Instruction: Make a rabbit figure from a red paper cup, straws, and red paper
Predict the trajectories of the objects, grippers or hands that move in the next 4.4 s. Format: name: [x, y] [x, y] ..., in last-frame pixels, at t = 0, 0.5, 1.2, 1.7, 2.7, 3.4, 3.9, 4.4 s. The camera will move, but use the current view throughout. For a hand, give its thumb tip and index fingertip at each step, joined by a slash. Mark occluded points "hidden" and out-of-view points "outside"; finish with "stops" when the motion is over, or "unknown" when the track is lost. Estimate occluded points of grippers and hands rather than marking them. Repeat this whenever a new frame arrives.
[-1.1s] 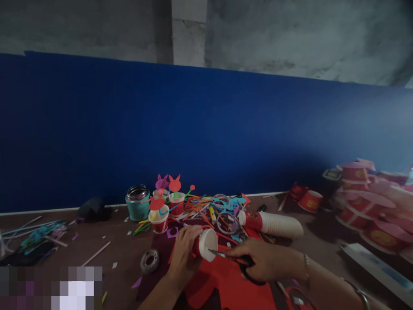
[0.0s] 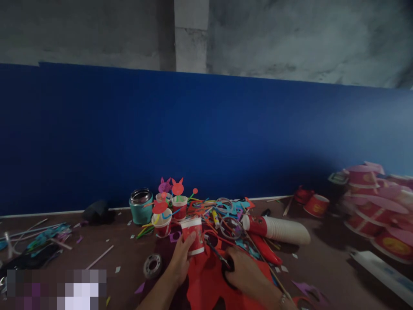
red paper cup: [193, 236] [188, 233] [189, 233] [188, 231] stops
black-handled scissors: [221, 257] [216, 261] [209, 263] [210, 264] [216, 259] [217, 265] [207, 263] [207, 258]
left hand: [196, 232]/[196, 229] [183, 224]/[193, 229] [183, 224]/[195, 231] [187, 224]/[195, 225] [184, 224]/[189, 220] [186, 224]/[190, 221] [185, 224]/[193, 224] [187, 224]/[194, 223]
right hand: [232, 270]/[225, 263] [220, 278]/[215, 273] [212, 284]/[207, 275] [212, 279]/[214, 281] [214, 258]/[212, 268] [209, 263]/[208, 273] [209, 281]/[207, 275] [210, 274]/[206, 259]

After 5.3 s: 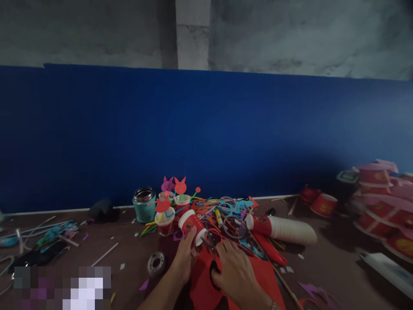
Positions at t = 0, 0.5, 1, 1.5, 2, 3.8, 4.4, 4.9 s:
red paper cup: [193, 228] [197, 226] [195, 227] [195, 226] [195, 226] [191, 225] [193, 224] [211, 242]
black-handled scissors: [214, 257] [213, 257] [214, 257] [218, 260] [214, 256] [216, 254] [234, 245] [235, 254]
left hand: [196, 227]/[202, 229] [199, 228]/[202, 228] [195, 226]/[205, 229] [199, 231]/[199, 232] [200, 231]/[200, 235] [190, 222]/[197, 220] [192, 226]/[196, 225] [212, 250]/[202, 227]
right hand: [219, 266]/[214, 254] [214, 273]/[215, 273] [216, 269]/[214, 265] [208, 255]/[214, 268] [211, 267]/[217, 272] [220, 267]/[215, 248] [240, 256]/[234, 238] [228, 221]/[221, 228]

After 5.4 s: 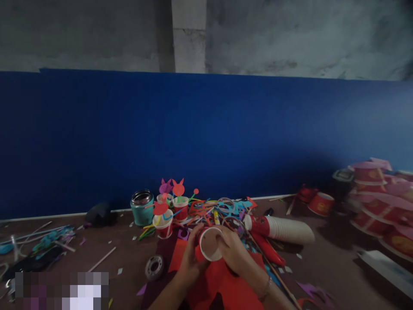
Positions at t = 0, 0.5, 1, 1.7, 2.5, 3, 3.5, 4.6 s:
red paper cup: [210, 245] [203, 235] [203, 257] stops
bunch of red straws: hidden hidden hidden [201, 214] [192, 206] [202, 209] [194, 204] [194, 210]
left hand: [212, 256]/[202, 228] [208, 247]/[199, 225] [202, 278]/[197, 242] [201, 221]/[204, 216] [194, 211]/[197, 212] [198, 214]/[202, 216] [196, 209]/[196, 211] [197, 210]/[200, 210]
right hand: [217, 236]/[207, 232] [232, 220]/[226, 221] [216, 230]/[213, 230] [206, 209]/[205, 211] [214, 229]/[211, 224] [208, 201]/[206, 204] [207, 215]/[203, 212] [208, 206]/[210, 205]

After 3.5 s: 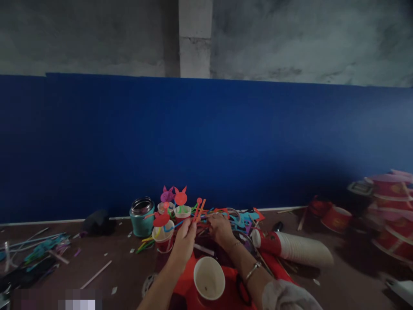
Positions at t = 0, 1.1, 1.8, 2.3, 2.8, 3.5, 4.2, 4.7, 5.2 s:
bunch of red straws: [197, 215] [197, 223] [190, 213] [190, 213] [190, 218] [204, 219] [209, 222] [188, 211] [185, 218]
white straw: hidden hidden hidden hidden hidden [208, 210] [220, 214] [199, 236] hidden
left hand: [199, 221]/[199, 223] [200, 223]/[203, 222] [193, 218]/[195, 221] [195, 217]/[196, 220] [198, 221]/[196, 218] [212, 232]/[210, 223] [215, 230]/[214, 227] [195, 217]/[196, 215] [195, 216]/[195, 212]
right hand: [211, 226]/[206, 223] [213, 219]/[215, 218] [214, 225]/[210, 222] [221, 219]/[218, 219] [231, 235]/[228, 230] [206, 223]/[207, 229] [216, 221]/[215, 225] [210, 234]/[204, 237] [212, 233]/[208, 231]

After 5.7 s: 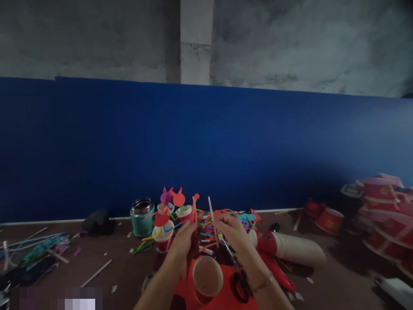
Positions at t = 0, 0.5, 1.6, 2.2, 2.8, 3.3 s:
bunch of red straws: [194, 220] [203, 224] [213, 229] [213, 233] [212, 242] [212, 242]
pale purple straw: [213, 220] [208, 213] hidden hidden hidden hidden
left hand: [201, 222]/[201, 218] [208, 223]/[208, 227] [218, 231]/[219, 235] [219, 233]/[224, 238] [217, 240]/[225, 243] [219, 238]/[225, 244]

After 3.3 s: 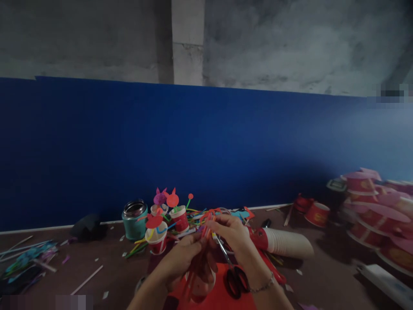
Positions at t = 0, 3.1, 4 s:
roll of clear tape: [141, 285] outside [204, 275]
bunch of red straws: [204, 241] [172, 222] [192, 261]
left hand: [211, 237]/[217, 242] [180, 219]/[180, 230] [208, 271]/[205, 270]
right hand: [205, 220]/[207, 230] outside [206, 271]/[203, 273]

